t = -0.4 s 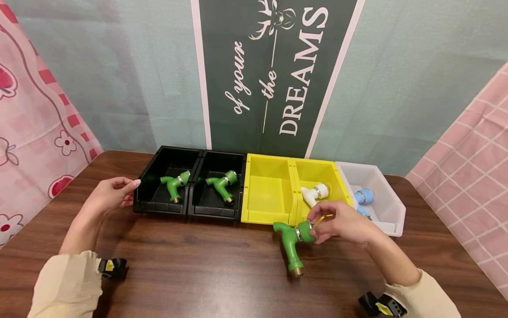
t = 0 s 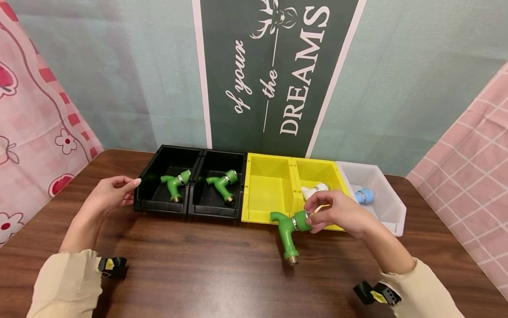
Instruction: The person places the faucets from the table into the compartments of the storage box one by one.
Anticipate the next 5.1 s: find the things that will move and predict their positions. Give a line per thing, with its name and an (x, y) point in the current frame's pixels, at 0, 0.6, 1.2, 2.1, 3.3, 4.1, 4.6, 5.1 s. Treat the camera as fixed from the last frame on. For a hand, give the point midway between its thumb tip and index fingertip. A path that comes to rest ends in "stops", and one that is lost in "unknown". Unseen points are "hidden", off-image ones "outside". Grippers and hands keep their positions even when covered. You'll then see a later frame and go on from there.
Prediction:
green plastic faucet: (287, 228) (284, 213) (281, 203) (273, 189) (264, 181) (261, 185) stops
right hand: (312, 218) (309, 203) (307, 192) (297, 178) (284, 171) (278, 175) stops

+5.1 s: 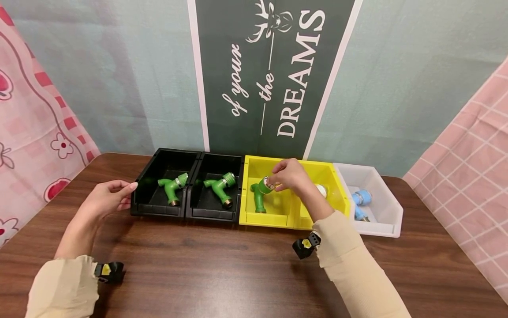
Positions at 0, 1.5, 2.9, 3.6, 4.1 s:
right hand: (274, 179) (281, 181) (296, 189) (309, 190) (317, 192)

